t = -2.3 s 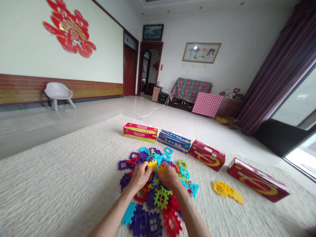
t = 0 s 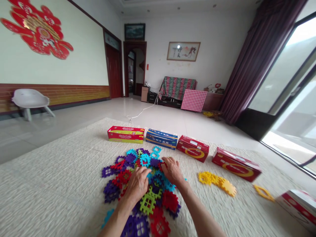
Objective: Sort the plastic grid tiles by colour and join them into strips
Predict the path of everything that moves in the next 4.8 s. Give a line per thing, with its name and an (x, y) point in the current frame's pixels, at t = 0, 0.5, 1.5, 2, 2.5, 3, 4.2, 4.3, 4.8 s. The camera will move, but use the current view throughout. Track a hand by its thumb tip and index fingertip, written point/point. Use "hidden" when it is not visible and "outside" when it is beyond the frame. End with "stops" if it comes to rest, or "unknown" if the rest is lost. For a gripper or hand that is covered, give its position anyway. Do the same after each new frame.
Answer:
yellow frame tile: (263, 192) (263, 192) (263, 192) (266, 193) (240, 185) (215, 177) hidden hidden hidden
left hand: (145, 176)/(152, 170) (145, 175)/(152, 171) (211, 178)/(217, 179) (254, 192)/(263, 193) (252, 196)/(259, 198) (189, 174)/(195, 171) (142, 164)/(143, 157) (144, 163)/(145, 157) (138, 159)/(138, 156)
right hand: (164, 165)/(161, 161) (166, 163)/(164, 166) (222, 177)/(218, 174) (262, 196)/(256, 190) (254, 195)/(250, 192) (217, 179)/(212, 171) (179, 181)/(177, 177) stops

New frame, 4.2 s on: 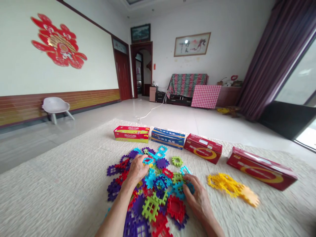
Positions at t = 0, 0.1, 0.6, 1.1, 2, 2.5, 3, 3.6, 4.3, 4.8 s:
solid yellow tile: hidden (149, 166) (149, 166) (148, 164) (149, 164) (166, 171) (176, 176) (237, 187) (229, 186) (229, 186)
left hand: (146, 164)/(148, 156) (148, 163)/(149, 157) (141, 159)/(142, 155) (143, 163)/(145, 162) (144, 167)/(149, 162) (160, 174)/(167, 162) (171, 180)/(177, 167) (146, 171)/(152, 167) (137, 184)/(142, 177) (141, 184)/(147, 178)
right hand: (185, 184)/(183, 179) (185, 184)/(183, 179) (185, 184)/(182, 179) (185, 184)/(182, 179) (185, 184)/(183, 180) (183, 184)/(181, 181) (185, 183)/(181, 180) (242, 192)/(236, 181) (194, 202)/(190, 192) (189, 199)/(186, 191)

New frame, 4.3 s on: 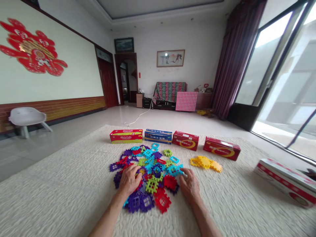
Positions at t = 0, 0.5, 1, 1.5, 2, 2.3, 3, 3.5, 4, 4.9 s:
yellow frame tile: hidden hidden hidden (143, 175) (143, 175) (143, 175) (143, 175) (148, 174) (150, 163) (160, 172)
left hand: (139, 172)/(141, 167) (142, 171)/(146, 166) (142, 169)/(146, 163) (139, 166)/(140, 161) (139, 168)/(143, 163) (139, 161)/(140, 156) (146, 173)/(147, 167) (150, 173)/(150, 165) (151, 165)/(154, 156) (159, 163)/(161, 163)
right hand: (182, 175)/(179, 170) (178, 175)/(176, 170) (179, 175)/(176, 170) (179, 176)/(176, 171) (179, 176)/(177, 173) (180, 178)/(177, 174) (178, 178)/(176, 176) (179, 178)/(176, 175) (180, 177)/(176, 174) (167, 176)/(165, 175)

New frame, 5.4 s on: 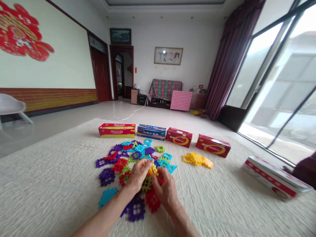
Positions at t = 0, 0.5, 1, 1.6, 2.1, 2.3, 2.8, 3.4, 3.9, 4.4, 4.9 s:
yellow frame tile: (154, 171) (203, 161) (212, 173) stops
pile of mixed-colour tiles: (136, 175) (136, 175) (136, 175) (136, 175) (140, 170) (142, 167) (140, 165) (143, 167) (141, 172) (140, 175) (141, 177)
left hand: (153, 160)/(152, 166) (132, 151)/(133, 151) (108, 150)/(110, 147) (120, 154)/(120, 153) (125, 142)/(127, 142) (123, 141)/(124, 141) (128, 140)/(130, 140) (136, 145)/(140, 141) (125, 151)/(129, 146) (125, 153)/(126, 153) (124, 151)/(130, 148)
right hand: (155, 175)/(155, 173) (200, 161)/(201, 159) (179, 164)/(179, 159) (164, 162)/(165, 157) (163, 147)/(162, 144) (163, 146)/(163, 144) (148, 141)/(147, 140) (151, 143)/(150, 140) (136, 146)/(138, 138) (133, 149)/(136, 142) (133, 148)/(134, 143)

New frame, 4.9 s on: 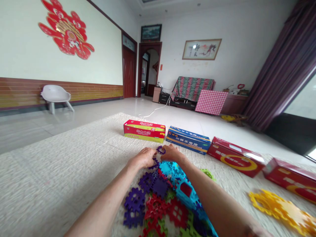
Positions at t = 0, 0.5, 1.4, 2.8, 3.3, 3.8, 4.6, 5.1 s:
pile of mixed-colour tiles: (167, 199) (168, 200) (168, 208) (162, 181) (153, 182) stops
pile of yellow tiles: (286, 211) (286, 211) (286, 211) (286, 211) (298, 222) (309, 227) outside outside
left hand: (151, 161)/(157, 158) (151, 161)/(157, 161) outside/(188, 217) outside (292, 215)/(276, 197) (298, 212)/(287, 203) (293, 212)/(295, 214) (292, 211)/(294, 215)
right hand: (162, 158)/(162, 151) (165, 152)/(165, 151) outside/(230, 217) outside outside outside outside outside

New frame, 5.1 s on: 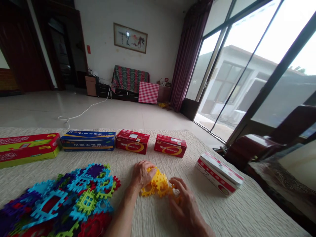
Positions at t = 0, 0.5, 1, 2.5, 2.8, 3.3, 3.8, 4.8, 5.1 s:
yellow grid tile: (175, 194) (174, 170) (169, 168) hidden hidden hidden hidden hidden hidden
solid yellow tile: hidden hidden (152, 174) (170, 167) (169, 167) (169, 167) hidden hidden hidden
yellow frame tile: hidden (162, 188) (162, 188) (162, 188) (162, 188) (164, 188) (170, 166) (169, 165) hidden
yellow window tile: hidden hidden hidden hidden hidden (153, 172) (153, 172) (153, 176) (165, 169)
left hand: (154, 169)/(156, 170) (154, 168)/(156, 169) (141, 158)/(144, 162) (142, 159)/(145, 163) (142, 160)/(145, 165) (142, 160)/(145, 165) (142, 160)/(145, 165) (149, 167)/(153, 166) (149, 164)/(151, 163)
right hand: (173, 194)/(170, 182) (174, 172)/(174, 167) (171, 171)/(170, 168) (173, 173)/(168, 164) (168, 177)/(166, 171) (166, 195)/(162, 179) (171, 170)/(168, 160) (159, 183)/(152, 180) (169, 170)/(163, 167)

